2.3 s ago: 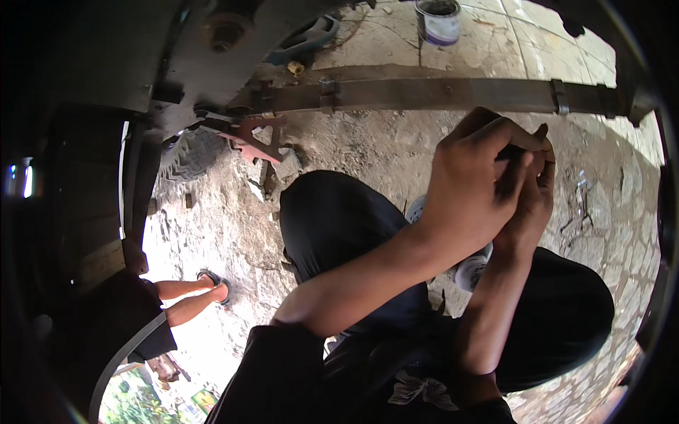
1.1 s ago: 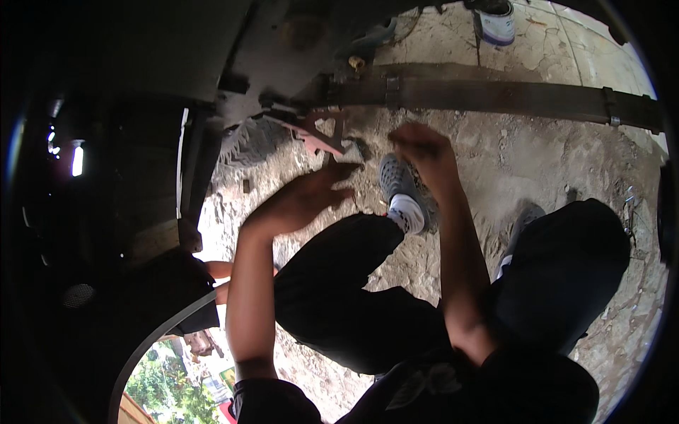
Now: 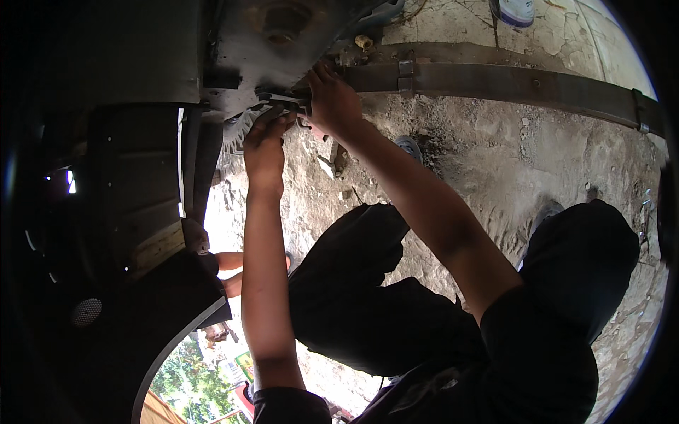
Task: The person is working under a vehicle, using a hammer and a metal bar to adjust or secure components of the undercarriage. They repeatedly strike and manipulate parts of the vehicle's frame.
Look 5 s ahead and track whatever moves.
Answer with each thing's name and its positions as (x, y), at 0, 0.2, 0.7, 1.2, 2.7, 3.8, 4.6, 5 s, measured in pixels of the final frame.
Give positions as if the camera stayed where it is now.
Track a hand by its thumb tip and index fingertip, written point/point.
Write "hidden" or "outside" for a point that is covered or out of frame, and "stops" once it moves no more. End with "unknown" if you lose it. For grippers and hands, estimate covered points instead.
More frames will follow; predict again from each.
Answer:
reddish-brown sandpaper piece: (332, 81) (321, 75) (348, 92) (350, 116) hidden hidden hidden hidden
left hand: (282, 120)/(283, 108) (279, 125)/(281, 114) (301, 112)/(306, 103) (333, 118)/(324, 99) (285, 129)/(285, 119) (280, 131)/(265, 108) (286, 144)/(272, 117) (285, 144)/(273, 115)
right hand: (297, 103)/(309, 64) (311, 105)/(307, 84) (362, 94)/(351, 81) (355, 110)/(347, 104) (302, 101)/(305, 79) (302, 112)/(306, 84) (298, 102)/(305, 82) (306, 100)/(305, 73)

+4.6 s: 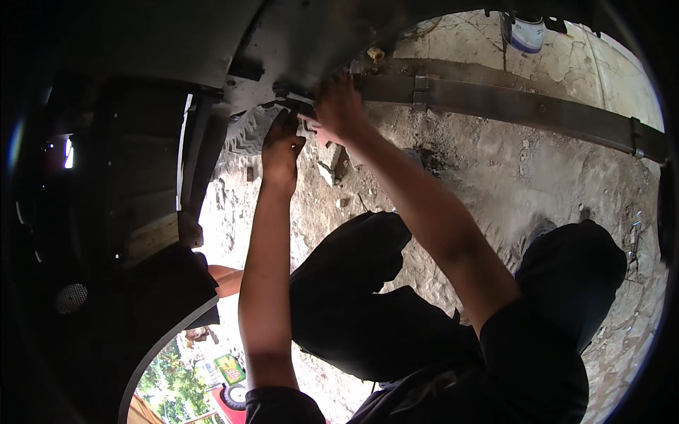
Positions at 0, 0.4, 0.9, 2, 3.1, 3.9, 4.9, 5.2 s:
left hand: (297, 140)/(284, 112) (295, 141)/(284, 111) (290, 138)/(287, 109) (306, 107)/(302, 103) (315, 107)/(302, 101) (305, 113)/(264, 112) (287, 129)/(263, 115) (294, 135)/(266, 113)
right hand: (311, 101)/(321, 82) (319, 100)/(321, 73) (317, 104)/(324, 80) (363, 103)/(358, 104) (321, 99)/(323, 84) (309, 109)/(327, 76) (308, 105)/(319, 84) (313, 99)/(323, 79)

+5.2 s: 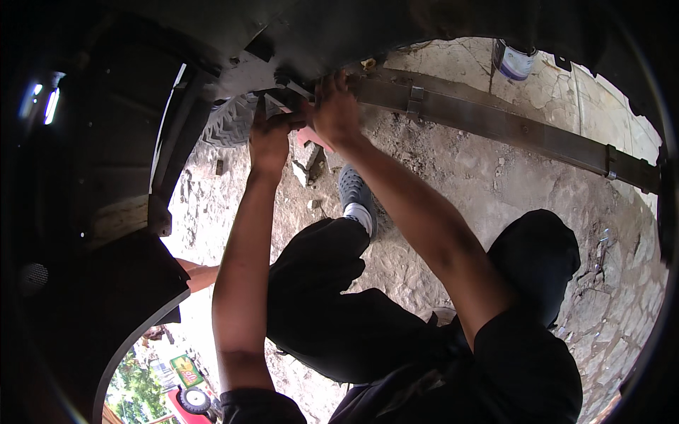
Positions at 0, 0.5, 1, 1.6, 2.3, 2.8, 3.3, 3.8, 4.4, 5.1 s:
reddish-brown sandpaper piece: hidden hidden hidden hidden (338, 125) (345, 131) (355, 132) (346, 129) (357, 145) (354, 149)
left hand: (285, 126)/(258, 100) (287, 120)/(279, 94) (284, 123)/(282, 99) (282, 128)/(277, 108) (320, 112)/(321, 110) (327, 129)/(325, 121) (337, 128)/(336, 112) (333, 128)/(333, 111) (337, 124)/(337, 119) (352, 129)/(353, 119)
right hand: (310, 92)/(322, 75) (310, 91)/(320, 74) (313, 83)/(324, 67) (311, 86)/(319, 75) (351, 114)/(339, 110) (362, 127)/(353, 120) (351, 132)/(356, 101) (346, 137)/(343, 126) (349, 143)/(344, 127) (351, 141)/(347, 140)

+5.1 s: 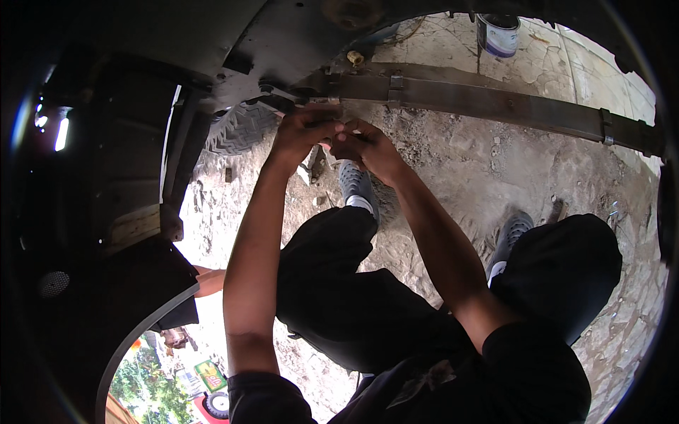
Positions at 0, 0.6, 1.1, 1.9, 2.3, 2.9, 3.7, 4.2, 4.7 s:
reddish-brown sandpaper piece: (343, 142) (341, 137) (346, 125) (351, 120) (358, 114) (354, 116) (340, 134) (327, 108) hidden
left hand: (337, 124)/(339, 115) (321, 117)/(324, 113) (335, 118)/(342, 114) (338, 121)/(340, 100) (340, 119)/(343, 107) (344, 123)/(347, 115) (322, 126)/(325, 117) (304, 116)/(308, 111) (305, 141)/(313, 140)
right hand: (339, 136)/(337, 135) (341, 152)/(345, 144) (349, 132)/(346, 120) (362, 118)/(358, 107) (362, 112)/(358, 110) (359, 120)/(360, 115) (338, 146)/(333, 127) (341, 116)/(336, 108) (313, 88)/(321, 80)

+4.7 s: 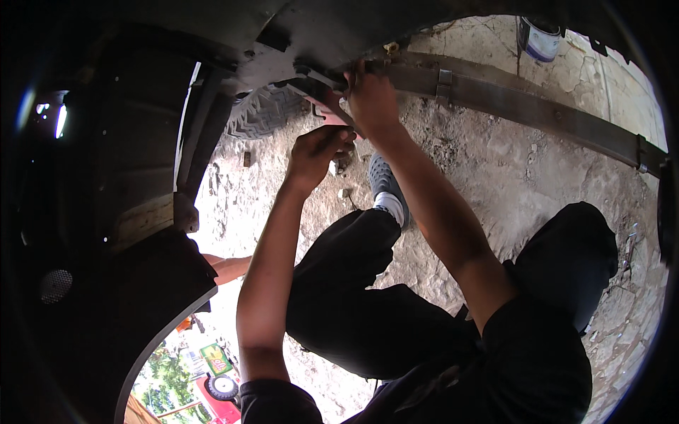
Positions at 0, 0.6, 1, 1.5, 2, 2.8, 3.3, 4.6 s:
left hand: (341, 131)/(348, 130) (335, 127)/(341, 123) (325, 136)/(331, 133) (337, 137)/(342, 136) (336, 138)/(343, 135) (342, 138)/(348, 137) (341, 141)/(346, 139) (345, 121)/(349, 117)
right hand: (350, 73)/(358, 65) (330, 78)/(333, 70) (351, 78)/(350, 65) (347, 71)/(353, 65) (342, 77)/(346, 67) (347, 77)/(348, 69) (345, 80)/(347, 76) (353, 82)/(348, 71)

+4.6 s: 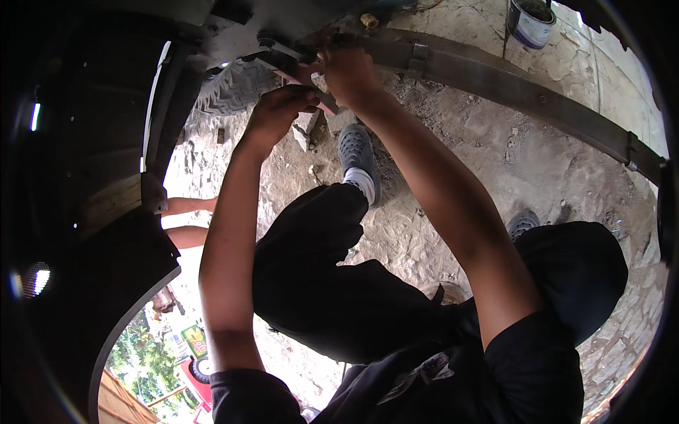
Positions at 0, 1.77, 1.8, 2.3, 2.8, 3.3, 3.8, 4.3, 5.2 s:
reddish-brown sandpaper piece: hidden (323, 107) (323, 106) (337, 113) (339, 112) (341, 105) (366, 54) (357, 41) (362, 51)
left hand: (310, 96)/(315, 92) (311, 103)/(312, 93) (314, 105)/(315, 95) (329, 103)/(331, 102) (330, 106)/(332, 102) (330, 103)/(330, 94) (302, 41)/(294, 53) (304, 42)/(293, 60) (304, 46)/(292, 65)
right hand: (322, 56)/(318, 44) (327, 103)/(315, 104) (327, 103)/(316, 104) (343, 104)/(338, 108) (341, 108)/(339, 107) (343, 109)/(340, 98) (352, 53)/(355, 46) stops

